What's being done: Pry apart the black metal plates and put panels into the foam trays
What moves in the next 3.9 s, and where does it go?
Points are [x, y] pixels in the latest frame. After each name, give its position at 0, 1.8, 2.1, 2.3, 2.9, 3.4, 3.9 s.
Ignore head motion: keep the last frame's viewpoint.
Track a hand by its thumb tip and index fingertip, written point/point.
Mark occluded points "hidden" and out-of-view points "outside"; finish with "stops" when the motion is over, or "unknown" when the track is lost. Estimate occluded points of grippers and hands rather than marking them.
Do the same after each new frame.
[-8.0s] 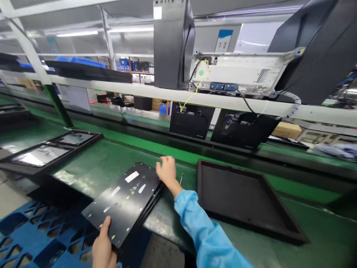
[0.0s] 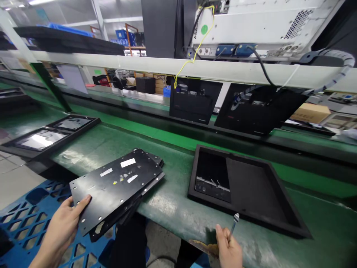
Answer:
black metal plate with several white labels: [116, 186] [90, 157] [94, 162] stops
metal pry tool: [233, 226] hidden hidden [161, 196] [151, 215] [147, 212] [153, 215]
left hand: [96, 196]/[87, 193] [79, 173]/[77, 176] [104, 182]/[99, 182] [147, 187]/[142, 171] [142, 204]/[145, 184] [136, 201]/[143, 183] [142, 206]/[147, 189]

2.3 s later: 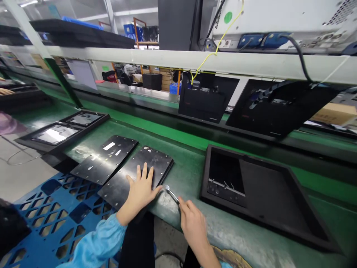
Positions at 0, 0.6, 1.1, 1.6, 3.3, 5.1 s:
plain black metal plate: [137, 177] [141, 187] [141, 185] [142, 188] [175, 215] hidden
metal pry tool: [174, 197] [164, 216] [160, 213] [166, 217] [248, 229] hidden
left hand: [159, 187]/[153, 170] [155, 204]/[157, 184] [149, 201]/[155, 182] [154, 206]/[159, 189] unknown
right hand: [185, 207]/[179, 199] [172, 229]/[166, 216] [166, 235]/[164, 219] [174, 239]/[169, 223] [229, 256]/[220, 226] unknown

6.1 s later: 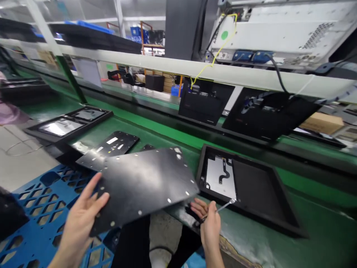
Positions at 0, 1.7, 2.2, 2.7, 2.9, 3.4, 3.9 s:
plain black metal plate: [145, 186] [142, 181] [107, 148] [101, 148] stops
black metal plate with one small sticker: [152, 152] [152, 152] [152, 152] [152, 152] [140, 169] [146, 185] [146, 185]
metal pry tool: [222, 208] hidden hidden [196, 199] [181, 197] [164, 219] [161, 216]
left hand: [115, 190]/[102, 173] [120, 202]/[122, 199] [95, 165]/[96, 167] [134, 167]/[129, 164] [159, 180]/[153, 164] [151, 207]/[160, 188] [152, 206]/[160, 191]

